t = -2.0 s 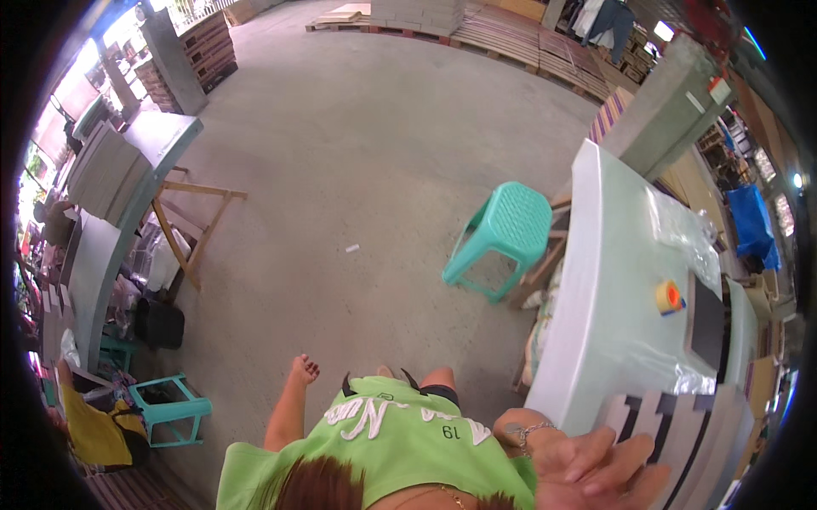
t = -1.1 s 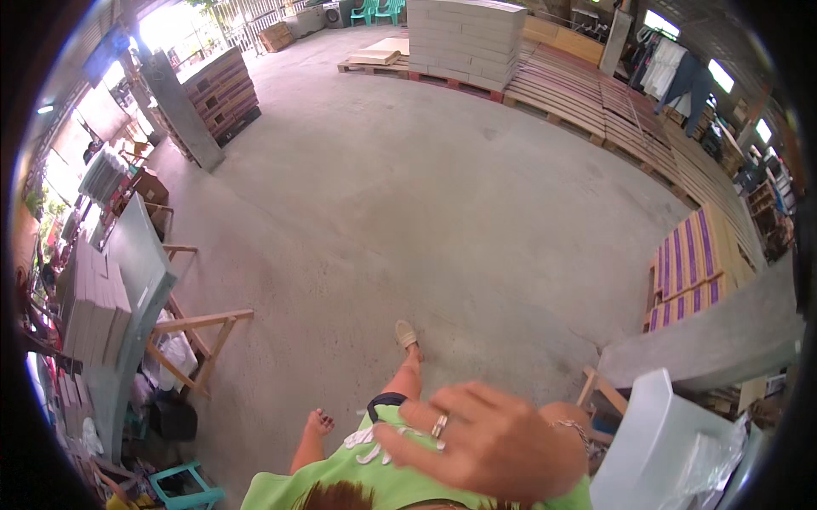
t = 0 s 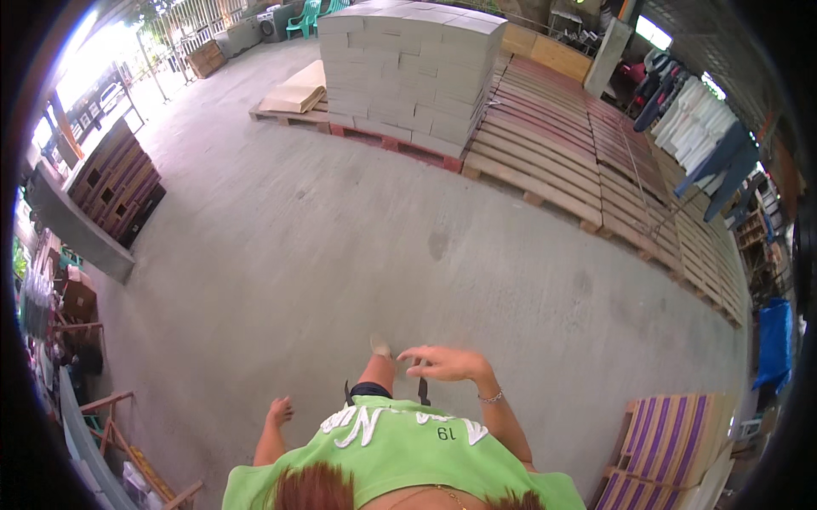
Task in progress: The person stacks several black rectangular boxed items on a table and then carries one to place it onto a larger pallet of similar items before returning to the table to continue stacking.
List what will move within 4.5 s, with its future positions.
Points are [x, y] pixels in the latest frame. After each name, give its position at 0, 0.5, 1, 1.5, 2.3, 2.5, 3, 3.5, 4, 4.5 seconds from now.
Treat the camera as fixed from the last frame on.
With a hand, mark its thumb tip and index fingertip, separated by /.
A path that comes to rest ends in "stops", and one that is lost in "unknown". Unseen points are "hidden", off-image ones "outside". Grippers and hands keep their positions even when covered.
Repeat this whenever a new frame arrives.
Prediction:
left hand: [288, 396]/[288, 398] [365, 197]/[364, 204] [444, 60]/[443, 62] [444, 51]/[437, 49] [444, 57]/[437, 54] [443, 55]/[435, 54] [444, 55]/[437, 53] [441, 55]/[437, 53] [444, 58]/[435, 56] [446, 62]/[442, 57]
right hand: [412, 370]/[405, 354] [453, 216]/[455, 216] [489, 91]/[488, 94] [476, 56]/[493, 51] [476, 67]/[485, 64] [478, 66]/[485, 64] [481, 67]/[492, 64] [483, 66]/[497, 63] [485, 67]/[495, 66] [493, 70]/[497, 69]

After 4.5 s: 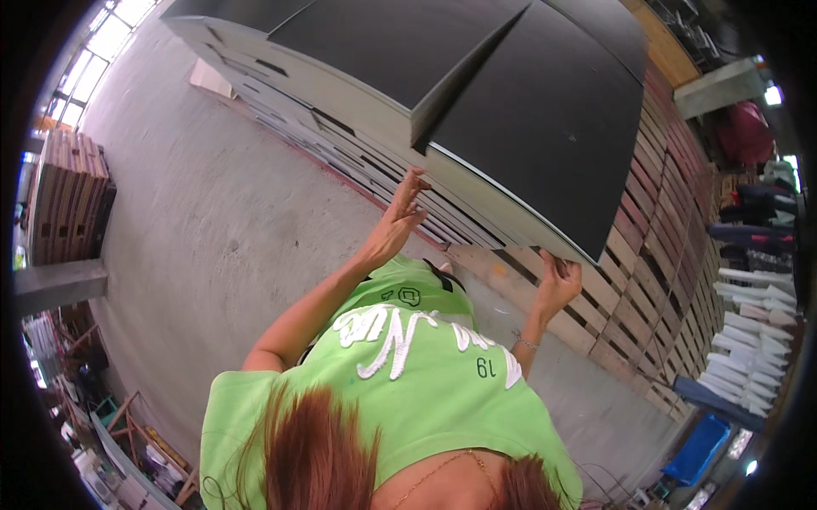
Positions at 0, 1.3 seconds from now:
thick stack of black boards: [546, 133] [565, 173]
left hand: [423, 211]/[422, 169] [437, 222]/[481, 218]
right hand: [545, 251]/[558, 245] [635, 225]/[610, 201]

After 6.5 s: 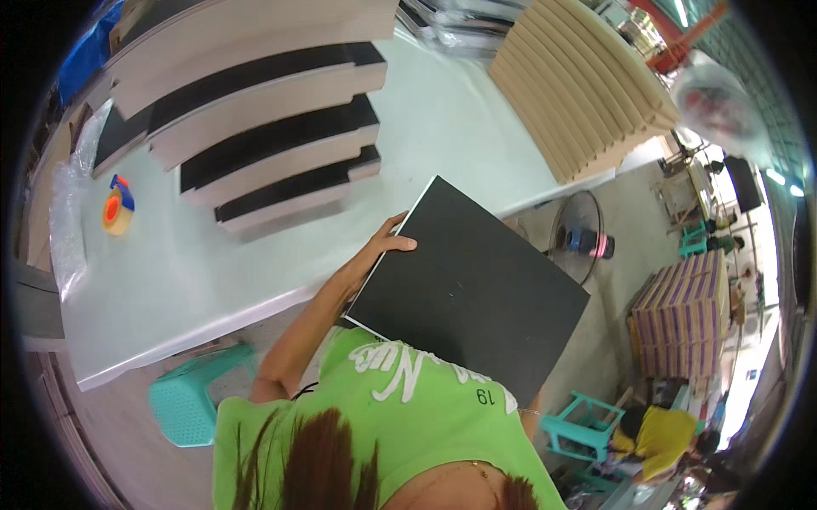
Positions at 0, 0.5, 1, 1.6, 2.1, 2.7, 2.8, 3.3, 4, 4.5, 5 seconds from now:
thick stack of black boards: [470, 291] [476, 176] [460, 157] [469, 143] [454, 145] stops
thin stack of black boards: hidden hidden hidden hidden [476, 139] [515, 140] [513, 141] [493, 126] outside [224, 12] [221, 15]
left hand: [415, 246]/[412, 219] [428, 141]/[420, 148] [409, 131]/[393, 134] [417, 121]/[404, 122] [451, 94]/[439, 90] [474, 112]/[471, 101] [471, 118]/[468, 110] [437, 130]/[424, 118] unknown

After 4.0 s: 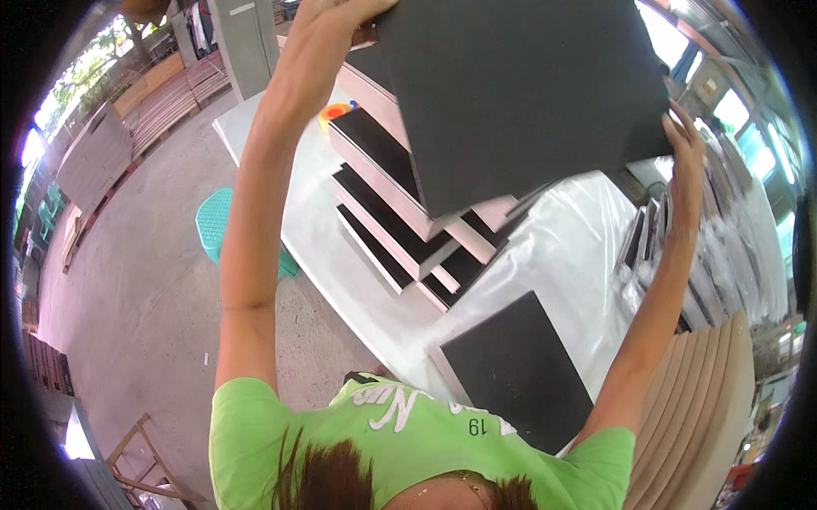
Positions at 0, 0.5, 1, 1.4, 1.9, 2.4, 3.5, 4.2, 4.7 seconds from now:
thick stack of black boards: [517, 370] [517, 370] [517, 370] [517, 370] [517, 370] [522, 392] [536, 362] stops
thin stack of black boards: [523, 83] [477, 92] [475, 91] [469, 90] [480, 77] stops
left hand: outside [356, 45]/[358, 41] [352, 54]/[363, 51] [344, 44]/[362, 46] [339, 59]/[340, 46] [461, 343]/[475, 328] [501, 313]/[496, 321] [513, 301]/[506, 311] [515, 301]/[511, 309]
right hand: [668, 119]/[668, 105] [569, 72]/[567, 72] [571, 78]/[569, 78] [585, 80]/[583, 86] [582, 110]/[608, 102] [553, 452]/[564, 451] [590, 435]/[573, 423] [601, 414]/[576, 405] [607, 417]/[590, 405]

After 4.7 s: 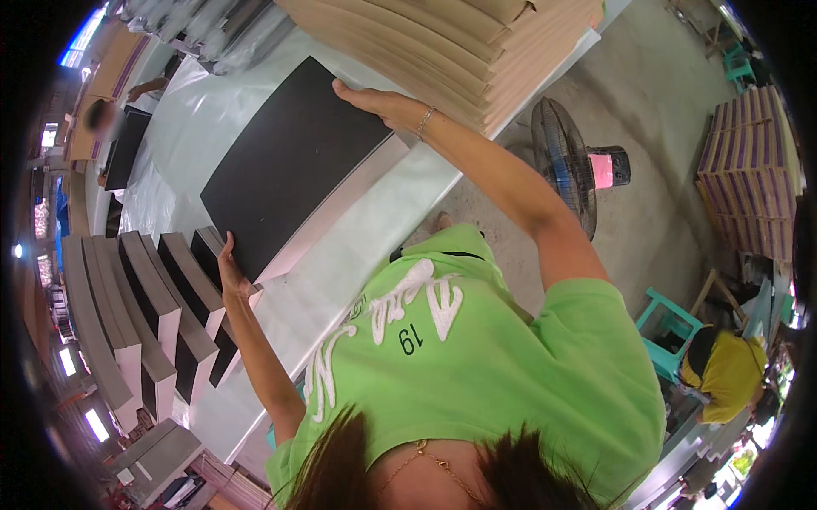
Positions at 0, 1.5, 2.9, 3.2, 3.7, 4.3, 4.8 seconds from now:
thick stack of black boards: [299, 171] [322, 251] [283, 311] [245, 360] stops
left hand: [231, 232]/[247, 224] [280, 295]/[279, 289] [295, 334]/[255, 318] [282, 361]/[241, 370] [303, 356]/[271, 347] [307, 358]/[275, 351] [299, 347]/[255, 346]
right hand: [331, 83]/[346, 92] [415, 190]/[409, 157] [316, 193]/[293, 184] [269, 343]/[234, 321] stops

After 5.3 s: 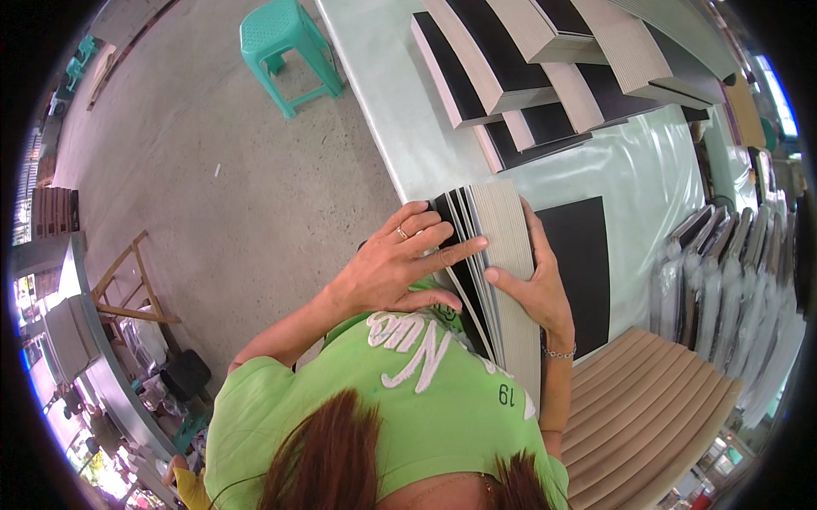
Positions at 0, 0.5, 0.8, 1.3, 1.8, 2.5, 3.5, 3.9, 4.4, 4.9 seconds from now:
left hand: [455, 312]/[483, 245] [462, 313]/[479, 241] [468, 322]/[498, 246] [463, 315]/[488, 246] [472, 317]/[501, 243] [464, 317]/[491, 244] [469, 317]/[499, 240] [462, 315]/[490, 243] [476, 308]/[496, 233] [470, 314]/[495, 236]

